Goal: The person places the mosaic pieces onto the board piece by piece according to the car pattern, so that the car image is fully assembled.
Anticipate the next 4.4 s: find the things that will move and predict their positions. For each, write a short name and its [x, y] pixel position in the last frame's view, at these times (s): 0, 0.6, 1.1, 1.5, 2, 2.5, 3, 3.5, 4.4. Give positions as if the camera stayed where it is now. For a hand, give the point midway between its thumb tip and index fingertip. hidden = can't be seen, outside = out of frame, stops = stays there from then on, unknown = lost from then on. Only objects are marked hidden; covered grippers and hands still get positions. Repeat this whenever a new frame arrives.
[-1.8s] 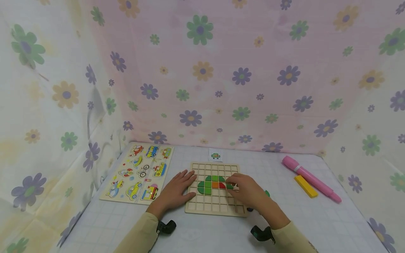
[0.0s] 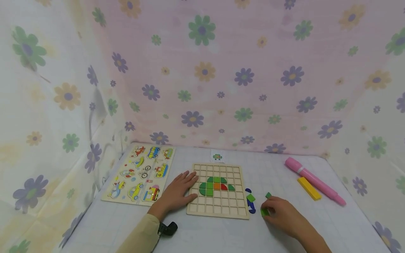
light green square tile: [265, 212] [261, 208] [248, 197] [236, 190] [228, 186] [222, 186] [217, 190] stops
right hand: [266, 217] [263, 213] [250, 201] [238, 194] [229, 190] [223, 190] [218, 194] [219, 194] [223, 192]

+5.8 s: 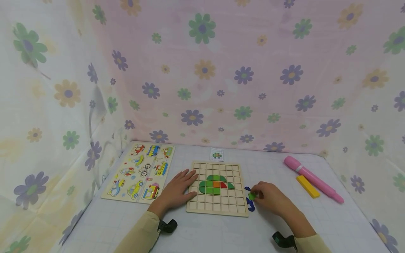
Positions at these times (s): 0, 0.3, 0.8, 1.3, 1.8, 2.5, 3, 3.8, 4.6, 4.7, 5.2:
light green square tile: [252, 196] [254, 196] [252, 193] [245, 187] [238, 186] [231, 186] [227, 189] [225, 190] stops
right hand: [256, 199] [258, 200] [256, 194] [249, 190] [242, 189] [235, 190] [230, 193] [229, 194] [232, 189] [237, 186] [254, 184]

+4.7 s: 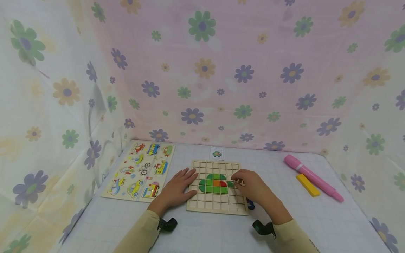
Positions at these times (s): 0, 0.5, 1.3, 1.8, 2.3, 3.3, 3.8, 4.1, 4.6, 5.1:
dark green quarter-circle tile: [268, 193] [267, 193] [266, 194] [264, 193] [257, 188] [237, 186] [232, 188] stops
right hand: [237, 184] [254, 183] [272, 197] [266, 197] [258, 191] [239, 190] [234, 193] [235, 193] [235, 193] [243, 184]

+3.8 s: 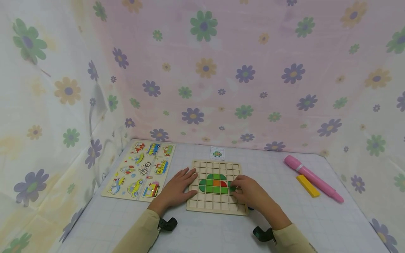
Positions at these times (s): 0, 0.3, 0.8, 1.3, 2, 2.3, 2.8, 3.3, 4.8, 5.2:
blue semicircle tile: hidden hidden hidden hidden [247, 186] [248, 186] [245, 181] [234, 185] [224, 196] [224, 196]
right hand: [235, 193] [235, 193] [236, 193] [244, 184] [251, 189] [252, 188] [249, 183] [237, 189] [229, 198] [240, 188]

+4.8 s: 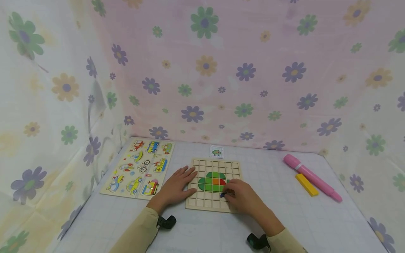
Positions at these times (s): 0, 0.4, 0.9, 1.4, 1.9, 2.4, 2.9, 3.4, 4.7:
blue semicircle tile: [251, 201] [251, 201] [251, 201] [251, 201] [253, 197] [243, 192] [229, 195] [225, 198] [225, 198]
right hand: [228, 197] [239, 187] [252, 193] [254, 202] [256, 199] [246, 195] [232, 199] [228, 201] [244, 190]

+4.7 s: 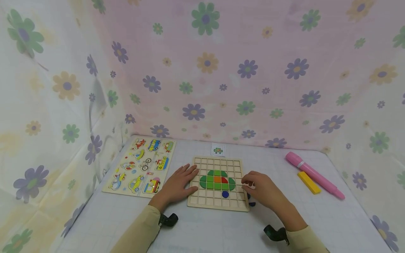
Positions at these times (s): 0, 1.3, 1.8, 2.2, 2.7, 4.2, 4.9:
blue semicircle tile: [249, 196] [251, 193] [251, 192] [248, 188] [238, 185] [210, 191] [209, 192]
right hand: [246, 188] [255, 196] [255, 195] [252, 190] [242, 187] [214, 194] [213, 197]

